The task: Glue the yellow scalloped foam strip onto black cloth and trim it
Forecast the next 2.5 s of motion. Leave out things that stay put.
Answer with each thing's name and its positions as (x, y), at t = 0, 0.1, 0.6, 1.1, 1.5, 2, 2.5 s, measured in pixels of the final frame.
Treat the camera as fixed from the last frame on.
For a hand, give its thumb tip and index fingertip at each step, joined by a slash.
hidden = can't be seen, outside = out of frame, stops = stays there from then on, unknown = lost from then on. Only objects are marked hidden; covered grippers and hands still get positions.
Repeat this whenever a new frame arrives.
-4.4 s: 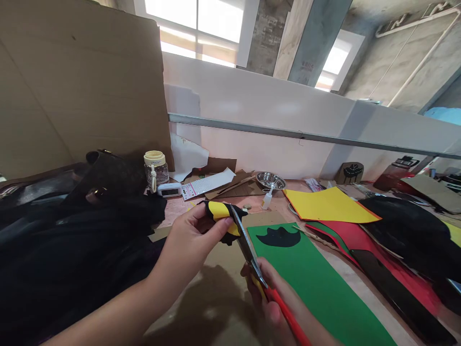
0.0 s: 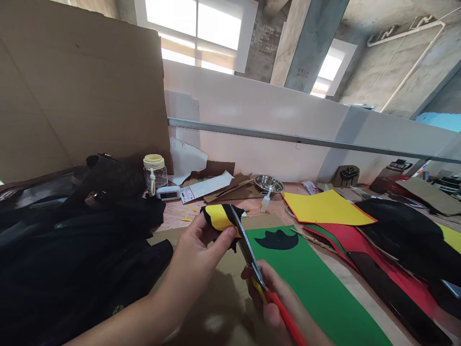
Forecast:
black cloth with yellow scalloped foam strip: (223, 220) (223, 220) (214, 209) (217, 212) stops
left hand: (237, 226)/(233, 215) (237, 226)/(233, 214) (234, 220)/(221, 205) (235, 221)/(227, 207) stops
right hand: (267, 302)/(240, 284) (266, 301)/(240, 283) (270, 300)/(238, 284) (249, 298)/(238, 281) (242, 295)/(239, 280) (245, 299)/(237, 281) (266, 303)/(241, 284)

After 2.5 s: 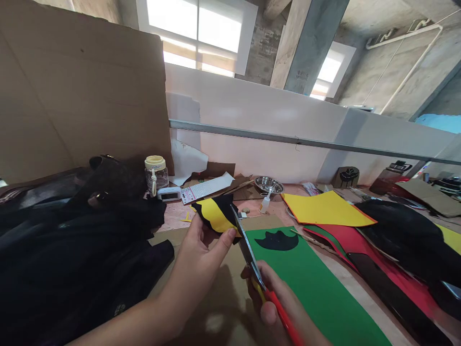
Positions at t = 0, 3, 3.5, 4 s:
left hand: (234, 224)/(225, 210) (235, 233)/(234, 218) stops
right hand: (266, 302)/(241, 284) (243, 286)/(235, 289) (244, 290)/(237, 290) unknown

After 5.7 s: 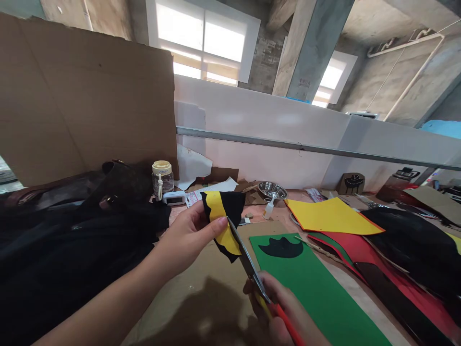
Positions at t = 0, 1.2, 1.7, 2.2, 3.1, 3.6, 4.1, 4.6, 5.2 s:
left hand: (236, 217)/(231, 209) (232, 231)/(227, 219) (235, 229)/(230, 218) (234, 231)/(230, 221) (235, 232)/(230, 219) (235, 232)/(231, 218) (239, 234)/(235, 219) (239, 236)/(233, 225) (240, 237)/(234, 223)
right hand: (250, 326)/(243, 297) (247, 306)/(237, 295) (249, 323)/(240, 296) unknown

